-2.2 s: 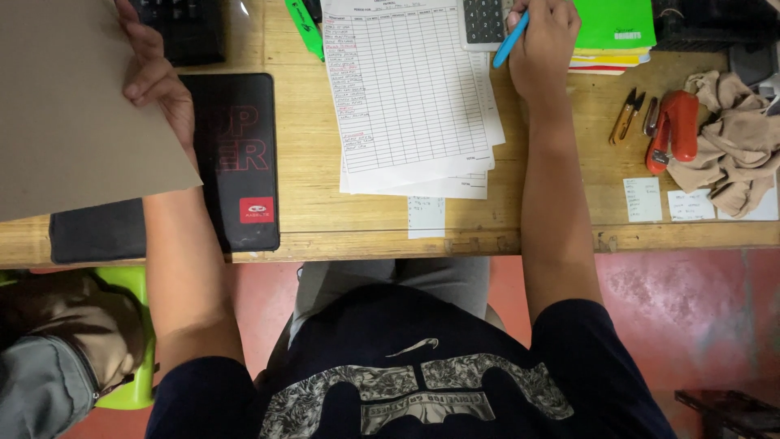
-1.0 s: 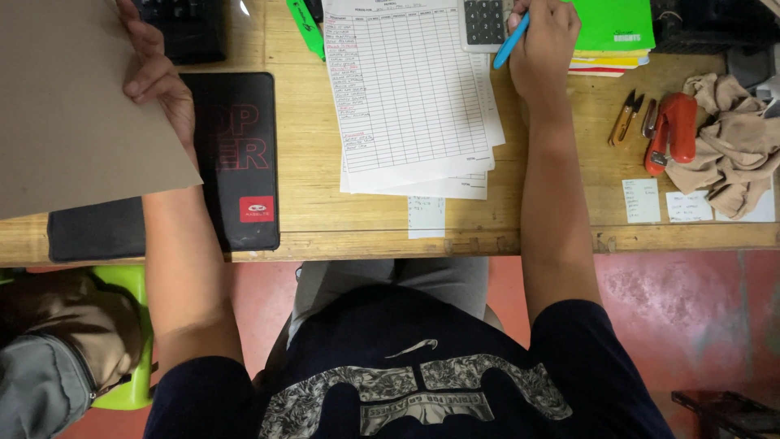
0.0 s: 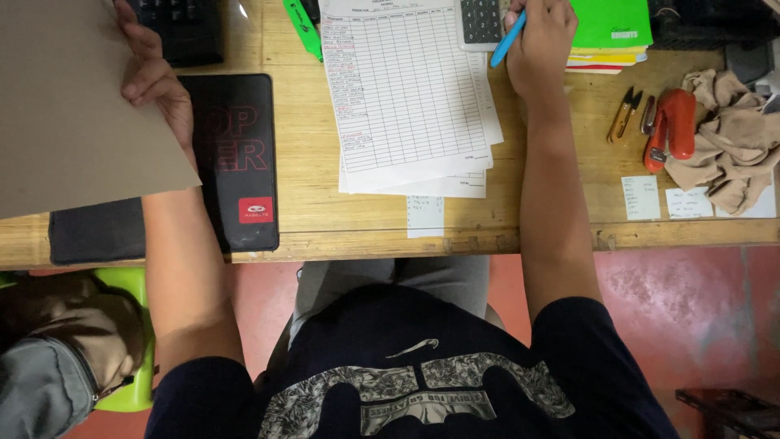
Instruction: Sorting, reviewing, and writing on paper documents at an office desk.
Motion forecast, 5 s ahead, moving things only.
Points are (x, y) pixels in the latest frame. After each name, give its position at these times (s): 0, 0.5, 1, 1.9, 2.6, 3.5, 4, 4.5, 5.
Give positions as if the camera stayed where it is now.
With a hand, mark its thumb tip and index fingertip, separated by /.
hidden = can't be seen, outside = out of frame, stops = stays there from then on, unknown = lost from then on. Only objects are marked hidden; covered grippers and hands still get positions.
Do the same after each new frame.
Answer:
cardboard-backed form: (77, 106) (75, 106) (74, 106) (74, 105) (75, 106) (75, 100) (76, 100) (76, 95) (75, 90)
left hand: (101, 51)/(118, 5) (102, 53)/(116, 4) (103, 51)/(114, 5) (100, 52)/(116, 5) (102, 52)/(116, 5) (109, 53)/(121, 4) (109, 53)/(120, 5) (109, 49)/(129, 7) (112, 51)/(133, 8)

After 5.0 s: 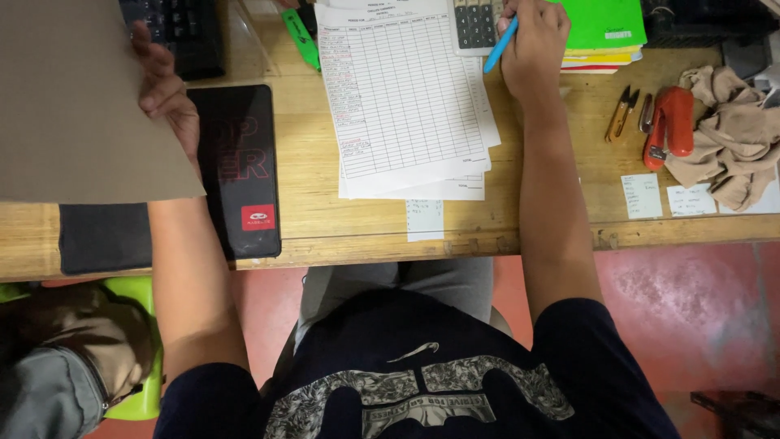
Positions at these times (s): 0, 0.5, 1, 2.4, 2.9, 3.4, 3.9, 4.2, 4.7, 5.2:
blue pen: (501, 44) (501, 43) (500, 45) (484, 40) (488, 31) (575, 3) (460, 56) stops
grey calculator: (478, 24) (478, 24) (478, 24) (484, 18) (484, 9) outside (592, 2) stops
cardboard-backed form: (82, 105) (82, 114) (78, 113) (88, 118) (84, 120) (81, 130) (84, 133) (85, 134) (84, 128) (83, 123)
right hand: (508, 19)/(507, 18) (506, 20)/(506, 17) (506, 20)/(506, 18) (443, 59)/(500, 25) (458, 52)/outside outside (424, 78)/(460, 50) (424, 80)/(466, 42) (426, 76)/(464, 45) (427, 68)/(465, 43)

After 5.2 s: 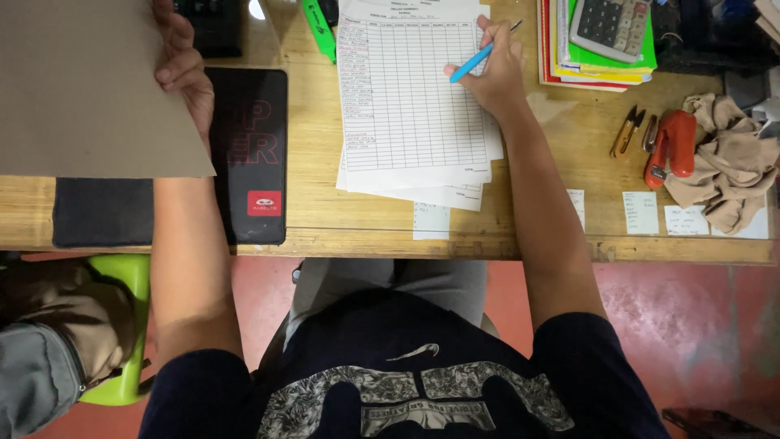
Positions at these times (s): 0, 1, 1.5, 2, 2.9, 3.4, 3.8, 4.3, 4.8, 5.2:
blue pen: (479, 56) (476, 39) (475, 43) (475, 44) (510, 41) (518, 39) stops
white printed table sheet: (413, 89) (417, 90) (417, 92) (418, 90) (438, 64) stops
right hand: (444, 70)/(484, 49) (448, 74)/(479, 35) (455, 76)/(478, 33) (451, 75)/(478, 36) (499, 29)/(514, 26) (506, 30)/(522, 25) (507, 27)/(523, 25) (509, 24)/(526, 24) (509, 18)/(524, 25) (508, 17)/(521, 25)

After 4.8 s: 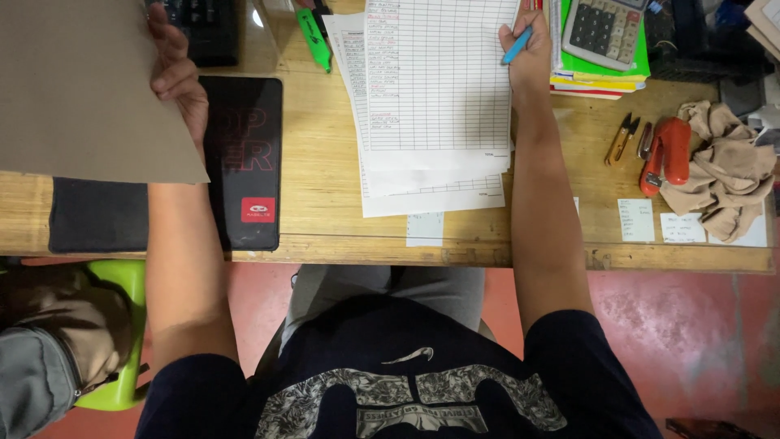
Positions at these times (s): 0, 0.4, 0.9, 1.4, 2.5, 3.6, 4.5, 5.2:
blue pen: (518, 45) (517, 45) (518, 45) (517, 45) (517, 45) (498, 44) (495, 50) (548, 47)
cardboard-backed form: (88, 91) (87, 90) (88, 92) (86, 91) (88, 91) (355, 93) (382, 99) (353, 98)
cardboard-backed form: hidden hidden hidden hidden hidden (361, 83) (382, 91) (457, 105)
left hand: (128, 43)/(154, 8) (131, 43)/(154, 8) (132, 45)/(153, 8) (128, 45)/(153, 9) (130, 45)/(156, 10) (272, 81)/(256, 46) (289, 88)/(247, 26) (321, 61)/(320, 30)
right hand: (503, 28)/(519, 35) (502, 27)/(516, 35) (503, 26)/(516, 34) (503, 26)/(517, 33) (502, 26)/(517, 34) (474, 30)/(483, 27) (474, 41)/(503, 36) (573, 13)/(568, 23)

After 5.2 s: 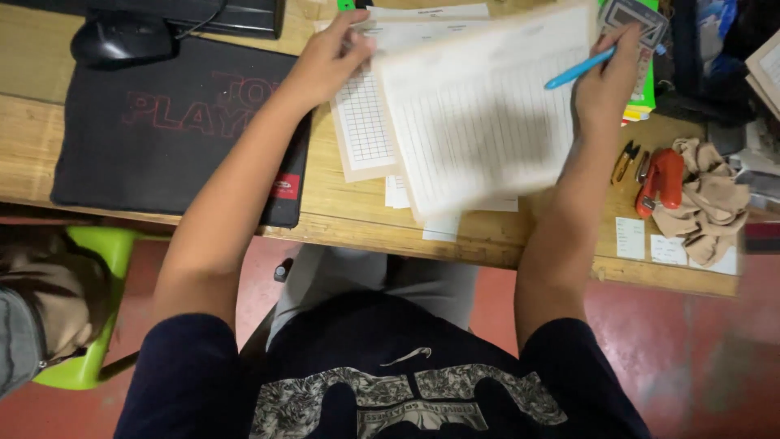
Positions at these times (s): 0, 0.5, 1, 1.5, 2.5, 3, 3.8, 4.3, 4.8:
blue pen: (583, 68) (532, 100) (477, 116) stops
cardboard-backed form: (388, 91) (403, 76) stops
cardboard-backed form: (487, 112) (478, 159) (459, 146) stops
stack of cardboard-backed forms: (765, 71) (765, 71) (765, 71) outside outside outside outside outside (714, 198)
left hand: (371, 49)/(372, 20) (392, 137)/(403, 102) (388, 76)/(387, 50) (347, 76)/(359, 53) outside/(756, 88) outside/(746, 90) (721, 190)/(684, 167) outside/(764, 151) (697, 189)/(656, 173)
right hand: (609, 41)/(605, 49) (519, 86)/(502, 85) (704, 110)/outside outside outside outside outside outside outside

